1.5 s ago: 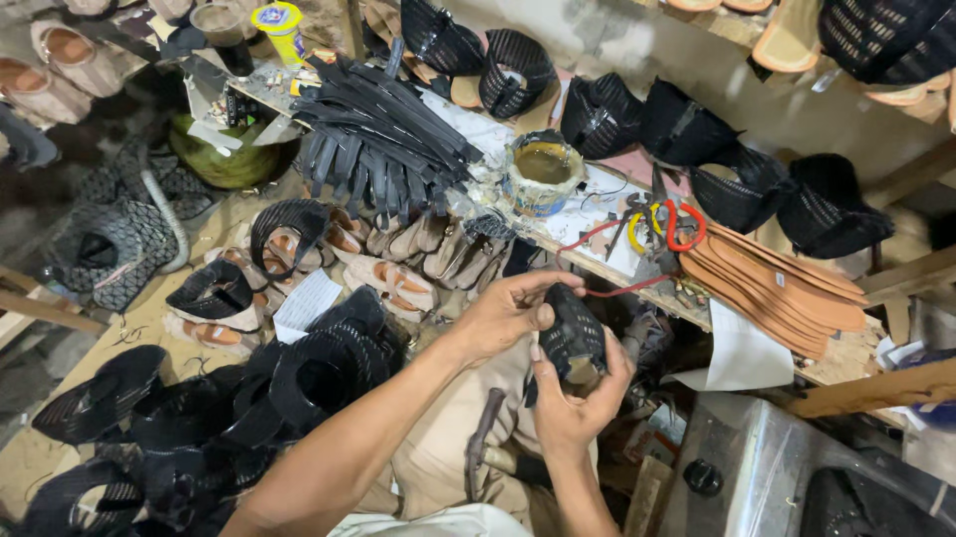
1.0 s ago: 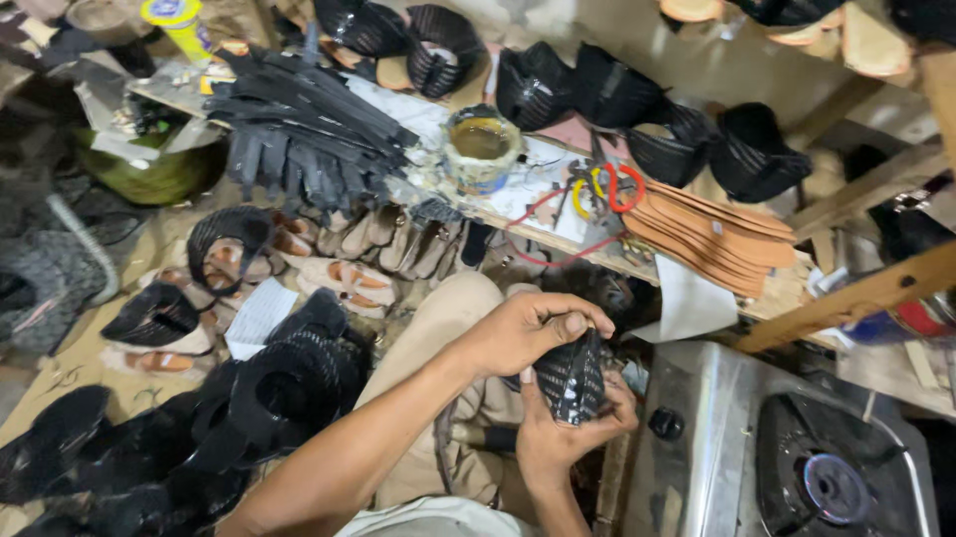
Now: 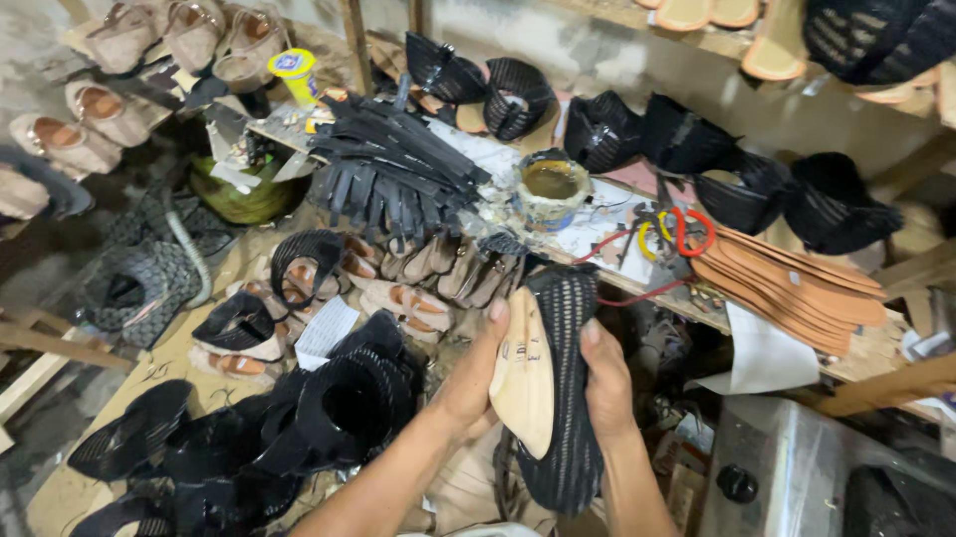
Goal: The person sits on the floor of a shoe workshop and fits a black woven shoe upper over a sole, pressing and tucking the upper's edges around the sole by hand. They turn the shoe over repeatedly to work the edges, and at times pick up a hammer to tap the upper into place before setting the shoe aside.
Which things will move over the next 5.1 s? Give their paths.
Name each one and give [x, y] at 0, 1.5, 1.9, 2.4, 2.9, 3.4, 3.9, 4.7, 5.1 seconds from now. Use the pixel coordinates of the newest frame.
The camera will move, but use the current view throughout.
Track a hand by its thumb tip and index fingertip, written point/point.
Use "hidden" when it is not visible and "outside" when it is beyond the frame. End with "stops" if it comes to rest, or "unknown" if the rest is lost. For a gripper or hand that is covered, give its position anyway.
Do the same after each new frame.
black woven shoe upper: [565, 388] [531, 317] [533, 319] [543, 325] [555, 346] [561, 331] [591, 347] [583, 349] [546, 347]
wooden shoe last with insole: [530, 373] [489, 294] [490, 298] [529, 326] [529, 339] [531, 336] [568, 353] [626, 351] [574, 339]
left hand: [501, 296]/[553, 299] [414, 252]/[444, 254] [420, 254]/[455, 257] [522, 306]/[497, 227] [508, 301]/[515, 237] [515, 310]/[526, 246] [563, 343]/[572, 260] [513, 290]/[542, 303] [484, 306]/[492, 309]
right hand: [590, 329]/[557, 313] [594, 353]/[595, 341] [602, 347]/[602, 353] [586, 314]/[573, 294] [571, 319]/[561, 312] [610, 321]/[600, 314] [638, 311]/[636, 321] [634, 351]/[633, 326] [581, 324]/[581, 307]

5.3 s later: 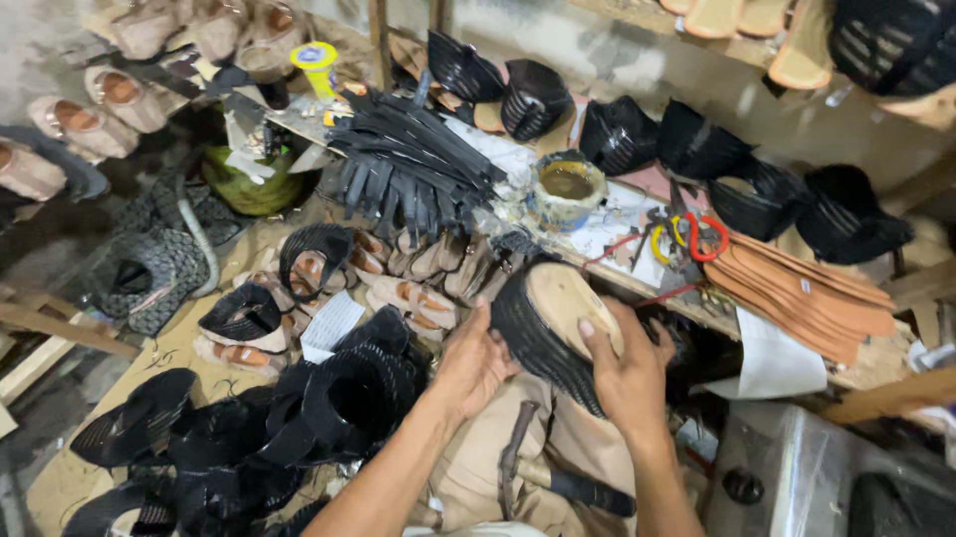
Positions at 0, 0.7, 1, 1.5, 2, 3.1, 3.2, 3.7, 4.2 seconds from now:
black woven shoe upper: [541, 340] [575, 349] [600, 354] [620, 365] [652, 395] [651, 496] [658, 478] [630, 406] [628, 432]
wooden shoe last with insole: [574, 321] [569, 343] [568, 347] [569, 356] [612, 415] [620, 485] [610, 458] outside outside
left hand: [483, 293]/[511, 300] [521, 320]/[526, 302] [525, 329]/[525, 301] [522, 332]/[519, 306] [570, 419]/[575, 378] [553, 395]/[580, 408] [534, 361]/[573, 367] [552, 349]/[556, 318] [529, 346]/[536, 319]
right hand: [592, 330]/[604, 306] [616, 358]/[633, 323] [650, 392]/[658, 378] [681, 383]/[671, 380] [651, 430]/[601, 401] [694, 511]/[599, 458] [714, 527]/[615, 447] outside outside

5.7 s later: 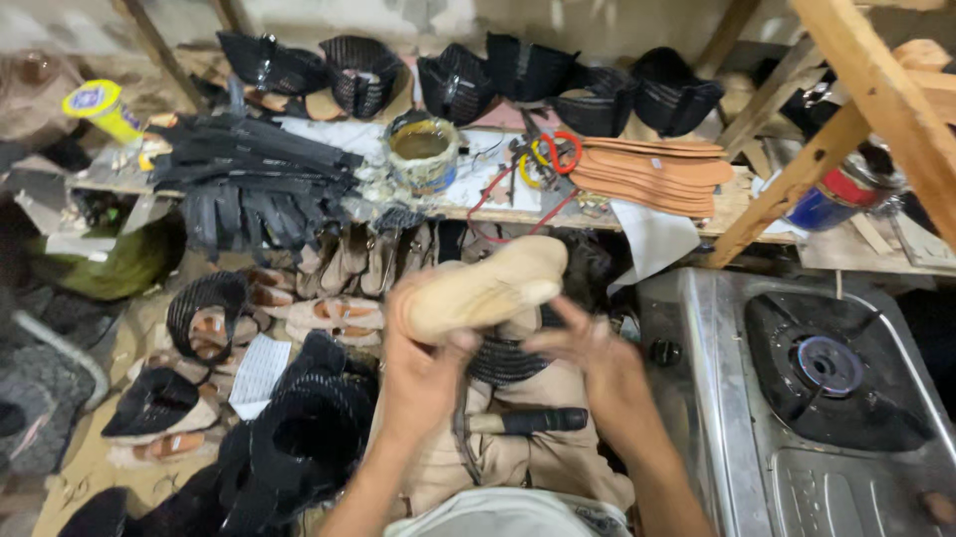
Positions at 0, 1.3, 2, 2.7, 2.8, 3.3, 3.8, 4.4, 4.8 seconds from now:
black woven shoe upper: [505, 355] [788, 330] [446, 280] [484, 282] [482, 277] [490, 282] [489, 283] [487, 262] [467, 264]
wooden shoe last with insole: [481, 291] [492, 305] [449, 277] [479, 296] [488, 294] [509, 297] [505, 297] [509, 285] [489, 274]
left hand: [470, 333]/[437, 278] [444, 330]/[436, 272] [342, 293]/[375, 285] [423, 299]/[413, 279] [431, 297]/[417, 276] [450, 302]/[437, 282] [444, 311]/[430, 282] [424, 299]/[426, 269] [388, 267]/[397, 275]
right hand: [595, 330]/[566, 306] [866, 335]/[855, 310] [538, 275]/[538, 259] [575, 284]/[574, 283] [579, 287]/[578, 288] [607, 297]/[603, 294] [604, 293]/[603, 295] [608, 275]/[601, 270] [574, 279]/[564, 273]

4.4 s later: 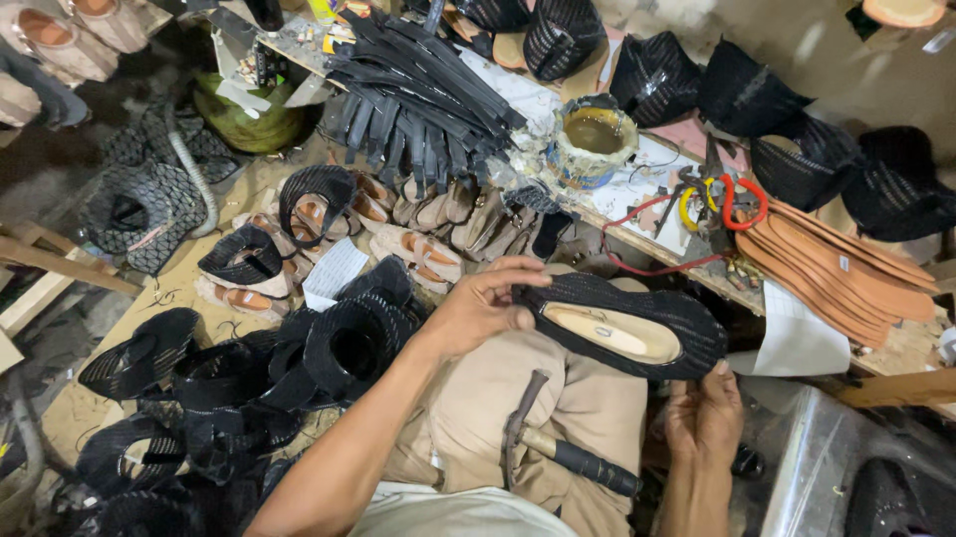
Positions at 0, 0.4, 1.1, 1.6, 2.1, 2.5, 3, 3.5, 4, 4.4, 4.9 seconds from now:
black woven shoe upper: [624, 325] [593, 306] [561, 298] [555, 277] [554, 280] [551, 279] [556, 283] stops
wooden shoe last with insole: [612, 331] [591, 304] [573, 306] [562, 296] [558, 297] [557, 275] [558, 289] [556, 294] [559, 298] [555, 297] [545, 288]
left hand: [530, 316]/[544, 285] [501, 257]/[505, 267] [486, 270]/[495, 272] [476, 228]/[487, 239] [467, 237]/[476, 242] [470, 239]/[486, 223] [485, 265]/[489, 238] [468, 245]/[472, 227] [465, 255]/[474, 247] [532, 280]/[470, 243] [508, 269]/[470, 222]
right hand: [717, 364]/[711, 354] [674, 346]/[666, 334] [637, 315]/[635, 308] [635, 324]/[624, 310] [646, 326]/[641, 328] [639, 322]/[632, 318] [637, 323]/[631, 316] [631, 330]/[629, 319] [634, 329]/[626, 316] [634, 330]/[625, 321] [646, 324]/[643, 323]

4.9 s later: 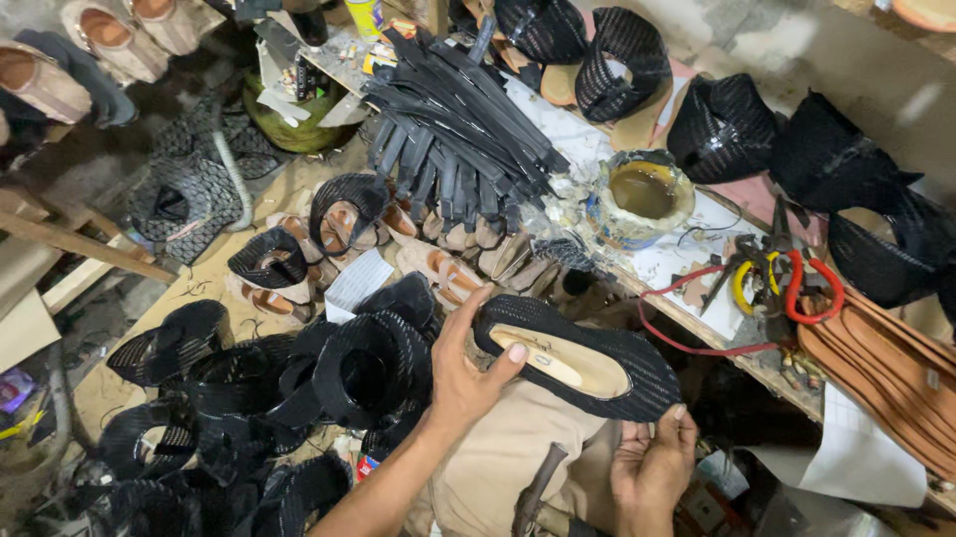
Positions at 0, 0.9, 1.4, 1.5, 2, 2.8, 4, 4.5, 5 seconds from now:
black woven shoe upper: [580, 358] [602, 360] [607, 362] [606, 359] [643, 356] [587, 340] [551, 314] [584, 365] [595, 380]
wooden shoe last with insole: [565, 359] [580, 355] [578, 361] [569, 355] [591, 353] [599, 363] [545, 316] [574, 368] [580, 383]
metal lasting pliers: [729, 268] [729, 268] [729, 268] [729, 268] [729, 268] [729, 268] [797, 262] [649, 308] [647, 309]
left hand: [522, 346]/[485, 287] [524, 343]/[518, 298] [502, 332]/[508, 313] [492, 334]/[500, 314] [490, 342]/[504, 319] [608, 410]/[576, 327] [557, 284]/[554, 211] [590, 357]/[605, 272] [592, 370]/[610, 287]
right hand: [678, 408]/[674, 405] [705, 413]/[695, 405] [718, 415]/[704, 405] [714, 414]/[714, 404] [763, 382]/[775, 384] [581, 415]/[683, 379] [814, 251]/[801, 258] [654, 348]/[655, 348] [652, 355]/[678, 358]

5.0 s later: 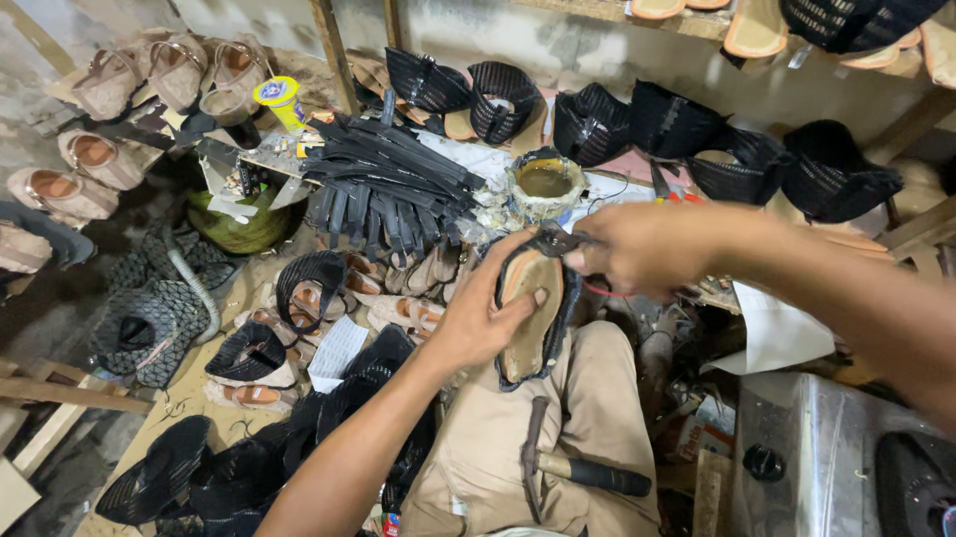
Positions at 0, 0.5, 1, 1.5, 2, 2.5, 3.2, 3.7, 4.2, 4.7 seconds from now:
black woven shoe upper: [541, 306] [494, 301] [498, 302] [512, 294] [521, 293] [510, 288] [512, 298] [471, 297] [538, 368] [526, 428]
wooden shoe last with insole: [530, 310] [490, 308] [496, 317] [506, 302] [518, 305] [505, 296] [504, 309] [464, 305] [538, 375] [521, 452]
black-handled hammer: [574, 468] [574, 468] [574, 468] [574, 468] [574, 468] [564, 465] [688, 451] [521, 476] [521, 476] hidden
metal lasting pliers: [562, 245] [508, 241] [510, 250] [630, 218] [629, 231] stops
left hand: [535, 298]/[527, 232] [491, 279]/[476, 220] [482, 240]/[499, 240] [483, 234]/[475, 225] [513, 244]/[514, 230] [488, 226]/[498, 236] [521, 293]/[507, 246] [432, 275]/[418, 255] [481, 366]/[499, 315] [523, 409]/[503, 355]
right hand: [572, 270]/[594, 271] [516, 269]/[533, 272] [522, 290]/[531, 281] [633, 231]/[648, 212] [529, 241]/[548, 205] [555, 480]/[550, 453] [628, 408]/[591, 391] [538, 439]/[552, 385] [554, 318]/[559, 264] [557, 421]/[540, 392]

